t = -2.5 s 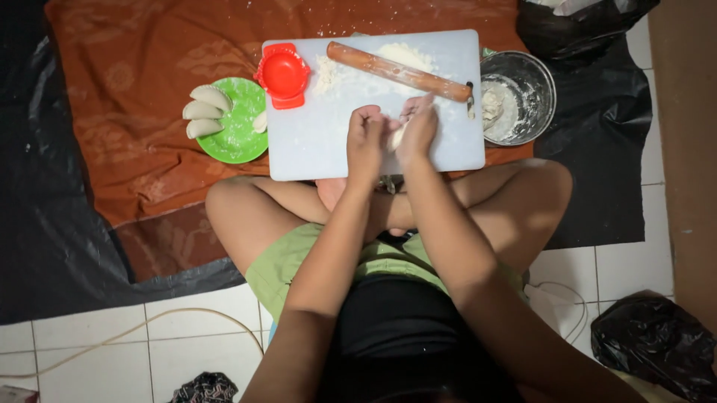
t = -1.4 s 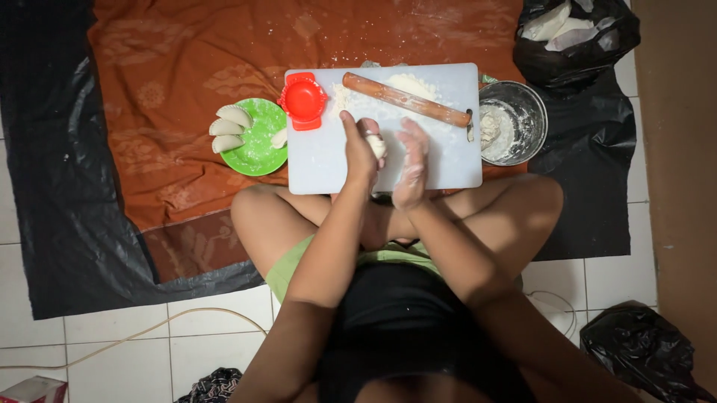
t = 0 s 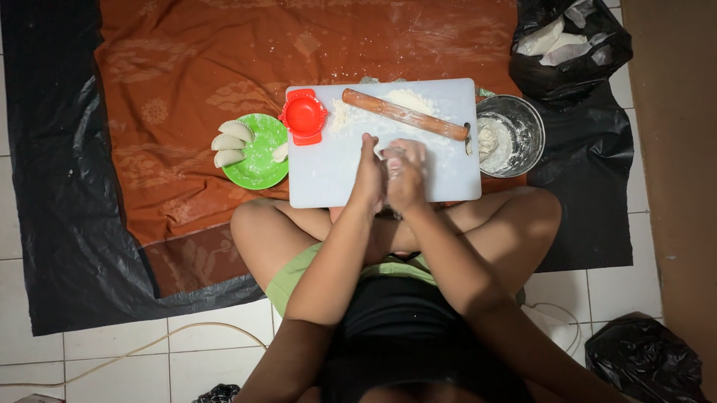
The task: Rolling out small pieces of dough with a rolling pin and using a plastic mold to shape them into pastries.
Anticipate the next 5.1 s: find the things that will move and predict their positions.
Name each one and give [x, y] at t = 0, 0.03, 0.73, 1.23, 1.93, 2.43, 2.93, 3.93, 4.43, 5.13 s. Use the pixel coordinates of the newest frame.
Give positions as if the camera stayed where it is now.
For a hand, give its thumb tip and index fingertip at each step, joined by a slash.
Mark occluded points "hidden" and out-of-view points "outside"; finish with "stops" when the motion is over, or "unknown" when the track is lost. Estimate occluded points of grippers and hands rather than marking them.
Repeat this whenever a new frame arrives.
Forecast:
small white dough ball: [387, 169] [386, 170] [368, 151] [386, 160] hidden hidden [413, 148] [375, 167] [403, 175] [362, 164]
left hand: [367, 127]/[380, 132] [367, 125]/[377, 130] [374, 142]/[376, 138] [370, 131]/[381, 137] [387, 145]/[390, 130] [349, 101]/[377, 127] [372, 124]/[378, 123] [340, 134]/[371, 140] [381, 136]/[397, 139] [341, 134]/[360, 150]
right hand: [392, 161]/[381, 152] [392, 157]/[383, 154] [408, 150]/[398, 131] [398, 166]/[382, 147] [404, 150]/[395, 149] [403, 140]/[378, 114] [399, 135]/[401, 135] [384, 195]/[364, 161] [414, 153]/[409, 160] [406, 176]/[379, 151]

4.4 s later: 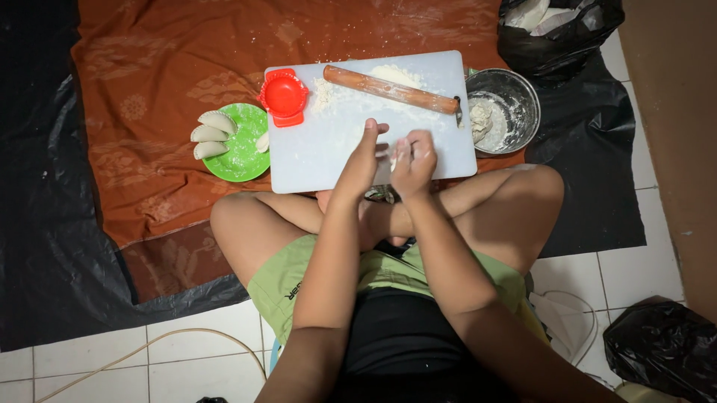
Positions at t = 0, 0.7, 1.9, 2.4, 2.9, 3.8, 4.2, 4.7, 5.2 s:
small white dough ball: [397, 160] [353, 151] hidden [405, 146] [339, 144] [352, 138] [380, 142] [412, 146] [410, 147]
left hand: [370, 116]/[388, 123] [330, 121]/[351, 137] [347, 117]/[357, 142] [386, 125]/[389, 124] [356, 122]/[350, 143] [358, 130]/[354, 118] [337, 120]/[347, 147] [387, 123]/[376, 121] [331, 129]/[345, 134]
right hand: [406, 136]/[401, 144] [398, 151]/[369, 131] [390, 154]/[368, 126] [407, 134]/[401, 149] [409, 137]/[376, 130] [413, 128]/[381, 108] [385, 148]/[361, 132] [392, 136]/[396, 159] [410, 126]/[373, 111]

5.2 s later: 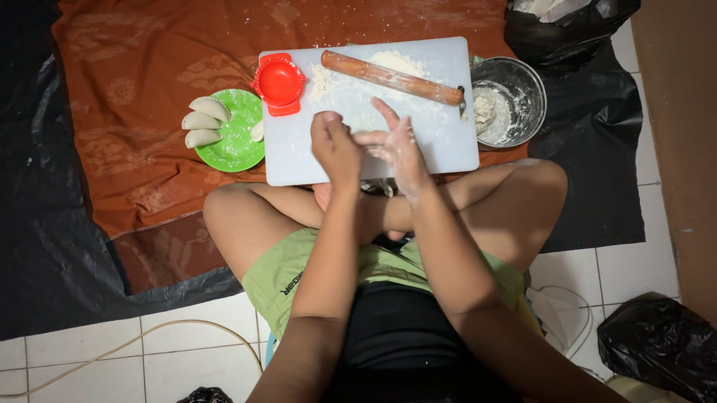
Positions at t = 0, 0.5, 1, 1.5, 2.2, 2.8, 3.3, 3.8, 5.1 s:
small white dough ball: [413, 136] [411, 136] [409, 137] [342, 131] [402, 139] [354, 139] [400, 143] hidden [352, 129]
left hand: [331, 116]/[345, 122] [361, 104]/[355, 109] [388, 113]/[384, 107] [358, 113]/[356, 129] [380, 109]/[382, 110] [329, 113]/[355, 132] [359, 104]/[372, 107] [397, 124]/[392, 104] [361, 123]/[357, 116]
right hand: [414, 115]/[375, 98] [383, 141]/[363, 140] [436, 114]/[410, 116] [402, 134]/[373, 120] [397, 125]/[394, 144] [404, 140]/[371, 124] [393, 126]/[380, 137] [420, 114]/[393, 101] [414, 123]/[387, 94]

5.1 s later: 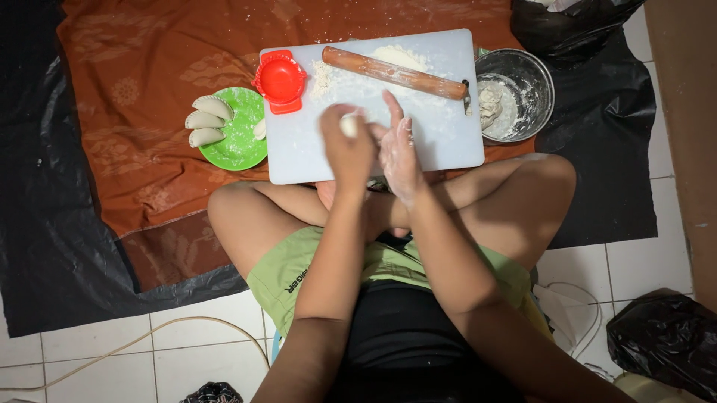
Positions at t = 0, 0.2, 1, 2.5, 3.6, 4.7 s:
small white dough ball: [350, 125] [362, 127] [406, 132] [347, 131] [352, 129] hidden
left hand: [358, 118]/[354, 112] [338, 109]/[349, 130] [385, 110]/[382, 106] [350, 120]/[357, 115] [359, 123]/[358, 115] [386, 119]/[386, 104]
right hand: [411, 118]/[385, 88] [403, 124]/[382, 107] [408, 114]/[404, 122] [427, 107]/[392, 94] [410, 112]/[384, 91] [422, 112]/[400, 102]

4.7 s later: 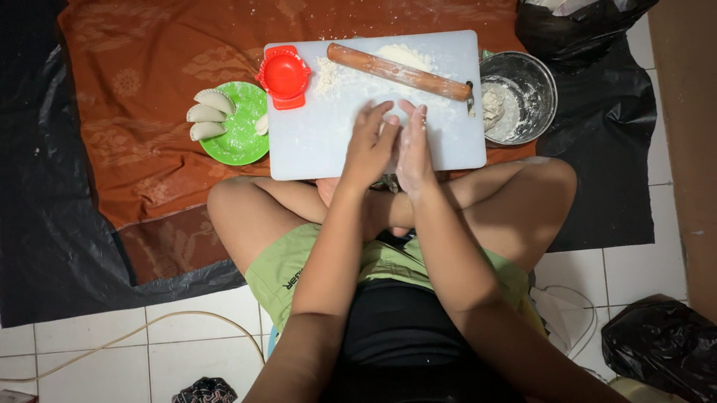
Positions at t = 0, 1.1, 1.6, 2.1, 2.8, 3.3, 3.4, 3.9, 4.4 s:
small white dough ball: hidden hidden [366, 147] [420, 138] [372, 147] [399, 151] [404, 146] hidden hidden
left hand: [392, 116]/[392, 101] [402, 122]/[404, 104] [337, 106]/[362, 124] [398, 115]/[401, 113] [341, 106]/[368, 124] [360, 99]/[356, 112] [384, 106]/[375, 112] [353, 112]/[367, 113] [364, 104]/[358, 109]
right hand: [429, 110]/[406, 99] [433, 114]/[407, 102] [381, 157]/[363, 127] [423, 111]/[416, 130] [405, 144]/[370, 122] [421, 130]/[390, 144] [420, 122]/[402, 138] [426, 111]/[392, 93] [379, 140]/[374, 117]

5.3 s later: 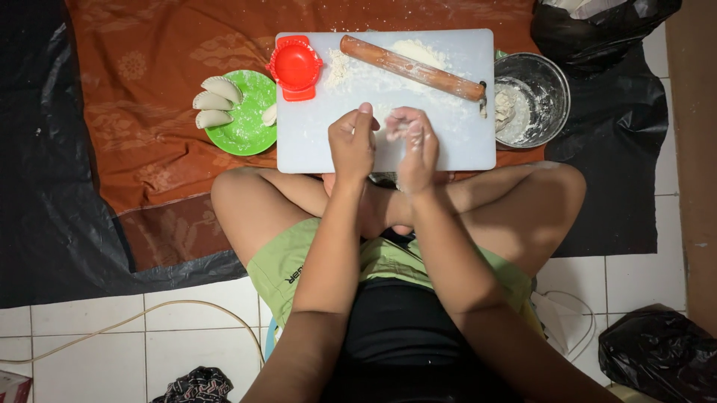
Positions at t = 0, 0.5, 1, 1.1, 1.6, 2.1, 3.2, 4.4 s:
small white dough ball: hidden [414, 141] [349, 127] [366, 134] [423, 141] [346, 127] [350, 126] hidden
left hand: [365, 106]/[377, 132] [389, 105]/[389, 103] [358, 103]/[369, 118] [351, 104]/[371, 126] [398, 105]/[395, 106] [353, 108]/[364, 125] [354, 103]/[371, 121] [346, 107]/[366, 133]
right hand: [420, 122]/[393, 112] [432, 112]/[411, 151] [422, 109]/[391, 98] [412, 123]/[386, 113] [444, 108]/[427, 128] [416, 113]/[392, 102] [432, 105]/[412, 92] [436, 110]/[401, 105]

